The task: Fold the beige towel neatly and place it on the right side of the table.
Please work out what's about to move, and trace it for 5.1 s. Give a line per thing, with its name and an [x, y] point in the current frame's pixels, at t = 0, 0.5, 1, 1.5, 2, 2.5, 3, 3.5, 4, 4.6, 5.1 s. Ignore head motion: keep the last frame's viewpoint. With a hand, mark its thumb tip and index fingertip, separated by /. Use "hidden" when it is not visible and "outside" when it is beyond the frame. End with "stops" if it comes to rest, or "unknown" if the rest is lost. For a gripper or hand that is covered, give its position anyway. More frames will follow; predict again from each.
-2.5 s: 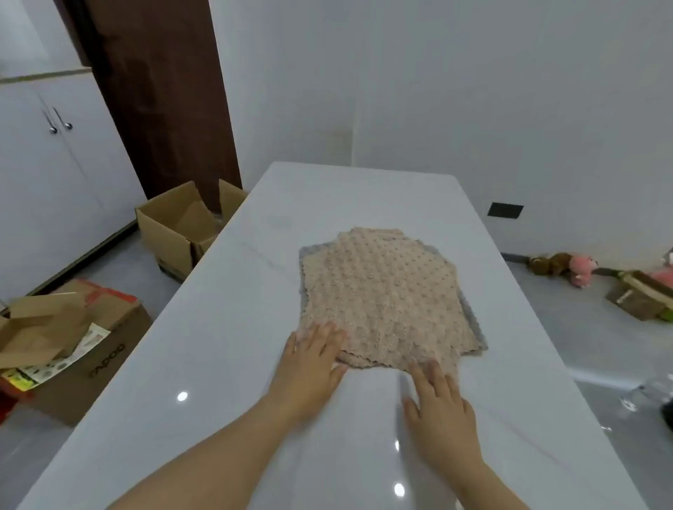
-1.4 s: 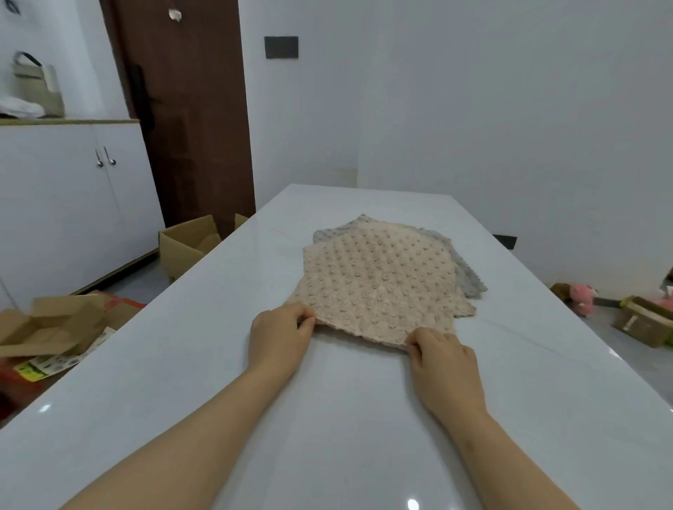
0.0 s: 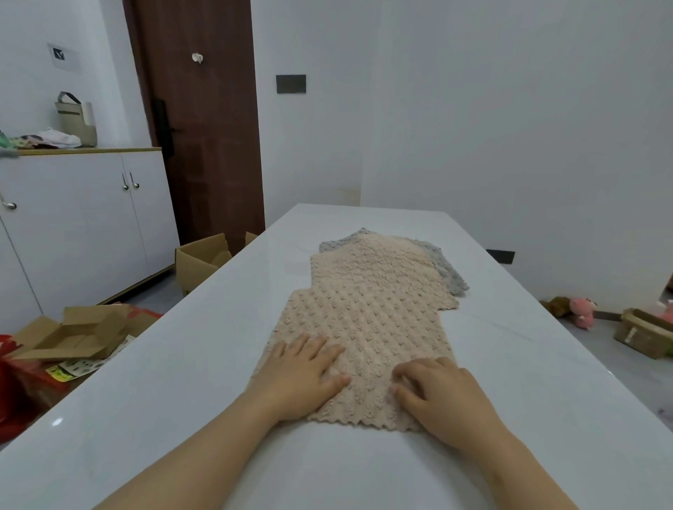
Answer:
beige textured towel: [363, 345] [356, 370] [349, 387] [351, 391] [347, 391] [349, 377] [350, 359] [349, 352] [336, 373] [335, 363] [339, 370]
left hand: [349, 374]/[344, 339] [340, 371]/[338, 335] [329, 368]/[323, 333] [331, 383]/[340, 348] [326, 468]/[335, 402] [282, 391]/[306, 384] [276, 339]/[259, 353] [273, 327]/[272, 317] [263, 338]/[247, 359] [246, 309]/[252, 325] [262, 318]/[262, 321]
right hand: [387, 373]/[384, 362] [374, 381]/[376, 347] [373, 373]/[380, 340] [383, 403]/[374, 372] outside/[351, 443] [405, 410]/[396, 409] [399, 341]/[405, 337] [417, 350]/[413, 320] [411, 357]/[408, 318] [422, 326]/[425, 337] [417, 334]/[414, 338]

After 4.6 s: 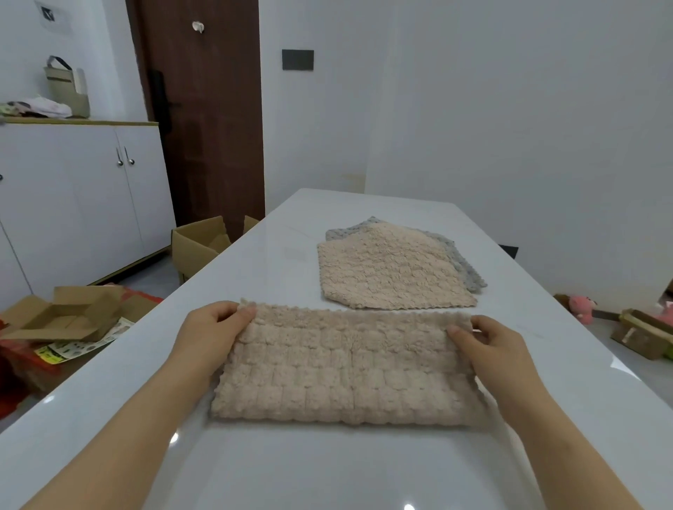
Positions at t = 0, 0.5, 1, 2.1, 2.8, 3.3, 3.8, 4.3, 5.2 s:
beige textured towel: [352, 365] [352, 371] [351, 371] [350, 362] [356, 356] [361, 357] [343, 357] [291, 358] [304, 355]
left hand: [254, 301]/[261, 320] [270, 311]/[269, 315] [271, 315]/[270, 313] [259, 311]/[271, 310] [368, 367]/[350, 327] [376, 372]/[368, 335] [324, 353]/[321, 326] [257, 303]/[271, 300] [289, 349]/[290, 322]
right hand: [449, 328]/[451, 340] [438, 335]/[435, 339] [429, 341]/[426, 340] [430, 315]/[432, 300] [433, 337]/[451, 350] [438, 334]/[439, 344] [399, 301]/[396, 294] [282, 308]/[280, 321] [313, 347]/[316, 318]

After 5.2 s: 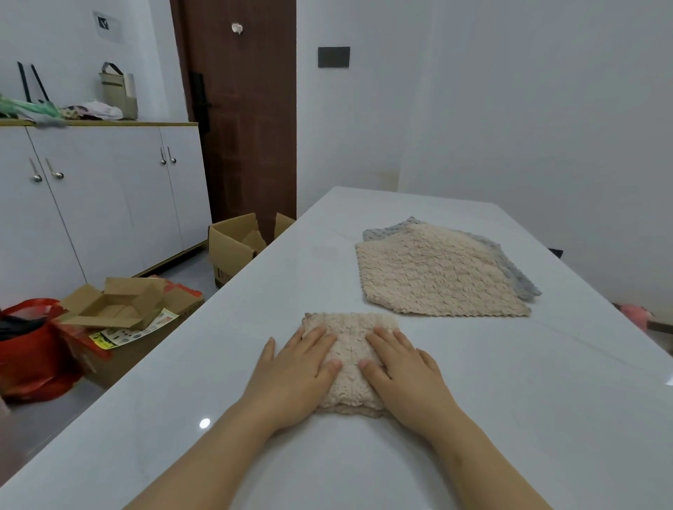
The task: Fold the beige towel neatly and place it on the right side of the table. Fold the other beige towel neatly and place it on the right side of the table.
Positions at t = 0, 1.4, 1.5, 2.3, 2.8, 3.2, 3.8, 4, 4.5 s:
beige textured towel: [350, 360] [440, 351] [483, 368] [620, 320] [574, 237] [509, 214] [481, 209] stops
left hand: [336, 353]/[335, 325] [414, 338]/[407, 343] [461, 359]/[448, 364] [618, 314]/[592, 310] [575, 230]/[548, 234] [507, 209]/[488, 213] [483, 208]/[480, 206] [489, 213]/[485, 213] [491, 198]/[486, 198]
right hand: [361, 353]/[362, 322] [483, 343]/[474, 342] [533, 354]/[512, 348] [665, 305]/[632, 302] [602, 230]/[583, 228] [528, 210]/[518, 209] [492, 205]/[484, 206] [493, 207]/[479, 206] [491, 201]/[478, 198]

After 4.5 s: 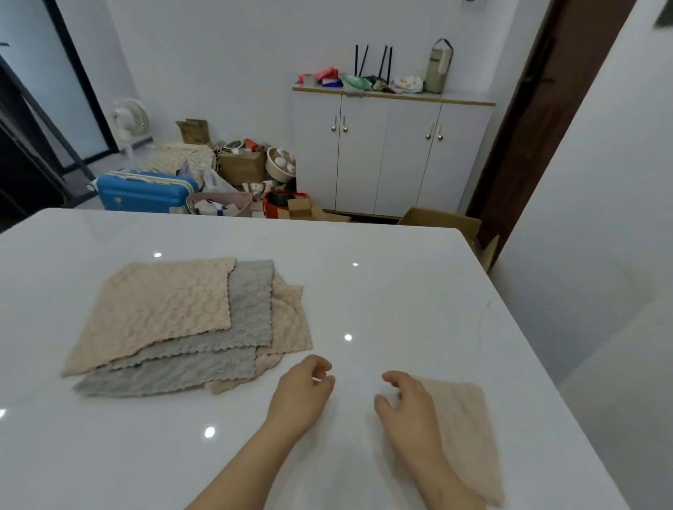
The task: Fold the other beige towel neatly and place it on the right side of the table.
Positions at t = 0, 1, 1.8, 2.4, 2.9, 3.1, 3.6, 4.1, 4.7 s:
beige textured towel: [156, 307] [156, 307] [156, 307] [156, 307] [157, 308] [146, 304] [105, 293] [105, 295] [97, 297]
left hand: [330, 370]/[332, 363] outside outside [65, 281]/[86, 273] [100, 288]/[102, 290] [95, 278]/[100, 283] [48, 265]/[60, 269] [38, 272]/[65, 273] [23, 267]/[69, 274]
right hand: [379, 397]/[380, 371] outside outside [33, 311]/[59, 309] [68, 314]/[91, 310] [52, 313]/[73, 310] [10, 307]/[27, 303] [18, 294]/[37, 300] [18, 288]/[28, 297]

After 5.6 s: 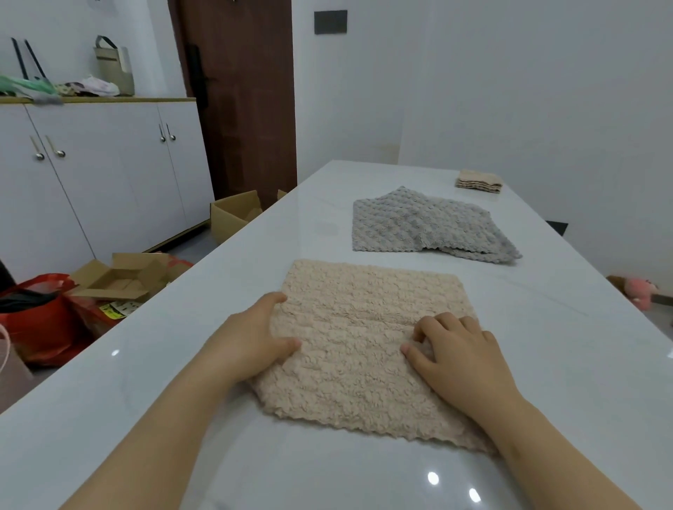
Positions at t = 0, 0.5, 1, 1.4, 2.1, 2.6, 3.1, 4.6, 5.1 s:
beige textured towel: [368, 347] [365, 345] [372, 350] [373, 344] [373, 337] [372, 322] [379, 323] [363, 336] [365, 348]
left hand: [302, 332]/[290, 289] [287, 344]/[281, 314] [346, 343]/[337, 303] [346, 350]/[343, 306] [346, 403]/[359, 385] [277, 337]/[292, 335] [292, 306]/[288, 315] [270, 303]/[271, 304] [262, 294]/[256, 304]
right hand: [401, 334]/[412, 332] [402, 337]/[411, 331] [386, 344]/[392, 310] [392, 362]/[384, 329] [382, 429]/[381, 406] [441, 371]/[439, 355] [474, 318]/[470, 324] [465, 335]/[460, 335] [460, 335]/[457, 340]

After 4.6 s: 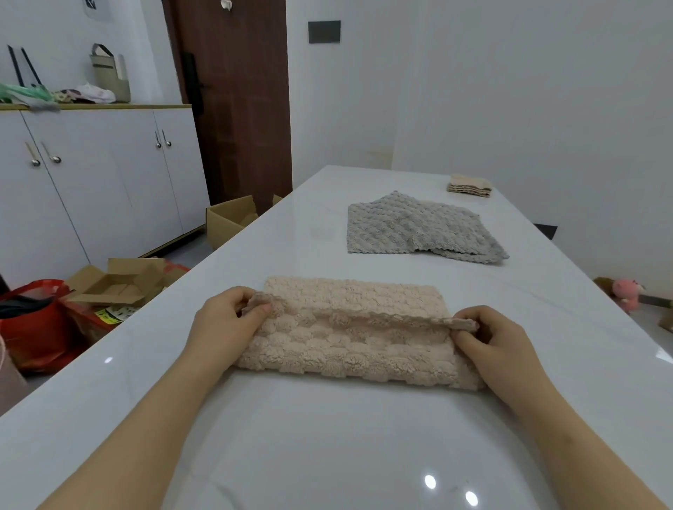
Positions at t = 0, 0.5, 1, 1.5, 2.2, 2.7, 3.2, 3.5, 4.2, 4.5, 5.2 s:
beige textured towel: [357, 334] [359, 345] [354, 328] [363, 331] [355, 333] [351, 312] [352, 302] [344, 294] [350, 331] [352, 327] [353, 324]
left hand: [268, 302]/[269, 303] [261, 294]/[254, 303] [272, 266]/[271, 268] [277, 277]/[277, 277] [280, 281]/[279, 288] [260, 253]/[270, 245] [259, 244]/[254, 241] [249, 230]/[250, 228] [268, 284]/[280, 273] [271, 275]/[283, 251] [388, 332]/[375, 299]
right hand: [454, 330]/[448, 329] [449, 330]/[446, 334] [438, 289]/[442, 302] [443, 294]/[444, 297] [428, 307]/[421, 300] [440, 275]/[452, 268] [451, 262]/[454, 256] [449, 250]/[453, 244] [420, 301]/[425, 276] [410, 308]/[423, 272] [425, 305]/[428, 275]

